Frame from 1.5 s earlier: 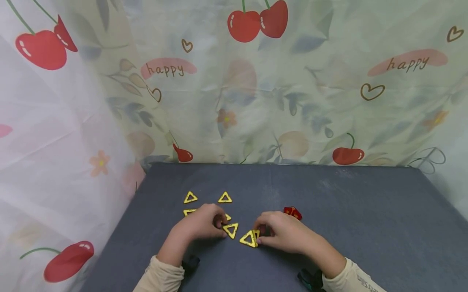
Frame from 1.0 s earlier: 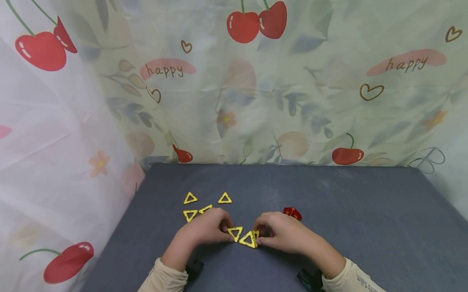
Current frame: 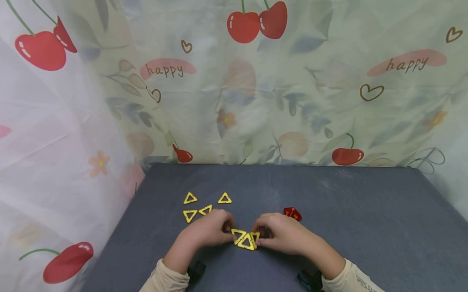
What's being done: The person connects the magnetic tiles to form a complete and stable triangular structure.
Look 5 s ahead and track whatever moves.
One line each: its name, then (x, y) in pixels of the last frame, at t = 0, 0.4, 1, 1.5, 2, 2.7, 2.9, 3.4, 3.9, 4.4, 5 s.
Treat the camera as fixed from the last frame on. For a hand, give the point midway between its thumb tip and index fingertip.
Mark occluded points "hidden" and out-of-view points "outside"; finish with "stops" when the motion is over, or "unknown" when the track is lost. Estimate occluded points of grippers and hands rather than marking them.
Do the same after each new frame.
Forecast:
yellow and red triangular magnetic tile: (254, 237) (254, 238) (254, 237) (254, 236) (251, 239) (250, 240) (250, 240) (253, 246) (254, 249) (253, 243) (253, 244)
yellow and red triangular magnetic tile: (238, 235) (237, 238) (239, 238) (242, 240) (244, 239) (243, 240) (242, 240) (248, 241) (252, 241) (255, 236) (254, 237)
yellow and red triangular magnetic tile: (223, 218) (223, 218) (223, 218) (223, 218) (223, 218) (223, 218) (223, 217) (222, 217) (224, 224) (231, 231) (239, 239)
left hand: (236, 232) (235, 234) (240, 229) (240, 237) (243, 238) (231, 224) (226, 217) (224, 217) (222, 223) (228, 230) (234, 235)

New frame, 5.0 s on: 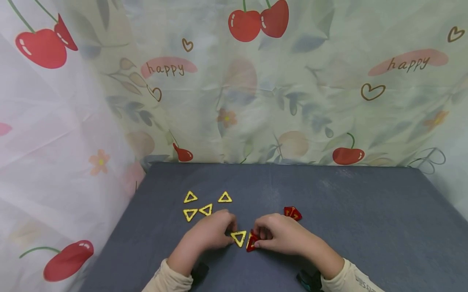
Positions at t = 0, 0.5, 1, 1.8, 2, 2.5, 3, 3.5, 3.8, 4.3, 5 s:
yellow and red triangular magnetic tile: (252, 243) (252, 243) (253, 244) (252, 244) (252, 244) (252, 244) (252, 244) (255, 240) (258, 236) (265, 229) (267, 228)
yellow and red triangular magnetic tile: (253, 243) (253, 244) (253, 245) (253, 245) (253, 245) (253, 245) (253, 244) (257, 241) (259, 236) (266, 229) (267, 227)
yellow and red triangular magnetic tile: (254, 236) (254, 237) (254, 237) (253, 237) (253, 237) (254, 237) (254, 237) (256, 233) (258, 229) (265, 222) (267, 221)
yellow and red triangular magnetic tile: (239, 238) (243, 240) (242, 241) (247, 242) (247, 242) (248, 242) (249, 242) (252, 238) (255, 235) (262, 227) (263, 227)
left hand: (234, 235) (238, 235) (236, 239) (247, 231) (246, 232) (248, 236) (250, 235) (245, 229) (236, 221) (220, 209) (196, 206)

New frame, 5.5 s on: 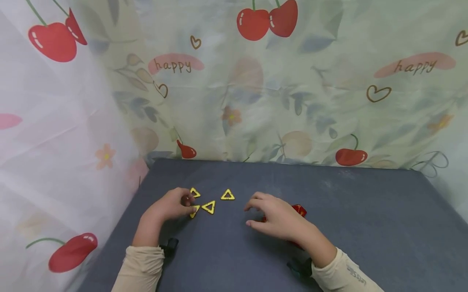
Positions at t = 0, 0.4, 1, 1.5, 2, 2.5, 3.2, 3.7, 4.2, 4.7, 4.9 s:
yellow and red triangular magnetic tile: (194, 211) (195, 212) (197, 213) (202, 212) (209, 214) (214, 214) stops
yellow and red triangular magnetic tile: (209, 207) (209, 207) (209, 207) (210, 210) (217, 213) stops
yellow and red triangular magnetic tile: (194, 193) (194, 193) (194, 193) (194, 193) (194, 193) (194, 193) (195, 193) (195, 194) (193, 201) stops
left hand: (197, 205) (197, 208) (198, 211) (202, 212) (209, 214) (213, 213) (192, 190) (196, 196) (194, 200) stops
right hand: (245, 216) (216, 206) (208, 201) (213, 203) (222, 211) (221, 208) stops

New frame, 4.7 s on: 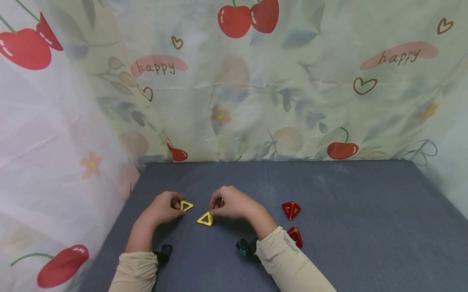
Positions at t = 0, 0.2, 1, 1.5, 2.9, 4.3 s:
yellow and red triangular magnetic tile: (186, 206) (186, 207) (199, 212) (200, 214) stops
yellow and red triangular magnetic tile: hidden hidden hidden hidden (220, 197) (211, 214)
left hand: (187, 204) (188, 206) (200, 209) (201, 208) (204, 212) (202, 211)
right hand: (212, 210) (212, 210) (212, 211) (212, 210) (216, 199) (213, 208)

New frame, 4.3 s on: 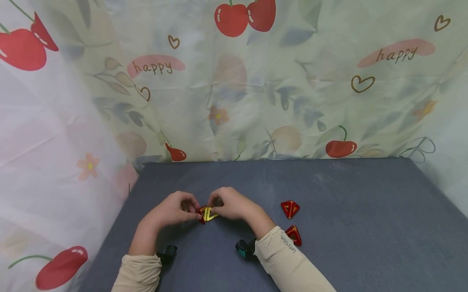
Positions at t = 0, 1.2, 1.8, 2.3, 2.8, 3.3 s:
right hand: (212, 207) (220, 212) (217, 210) (211, 207) (209, 207) unknown

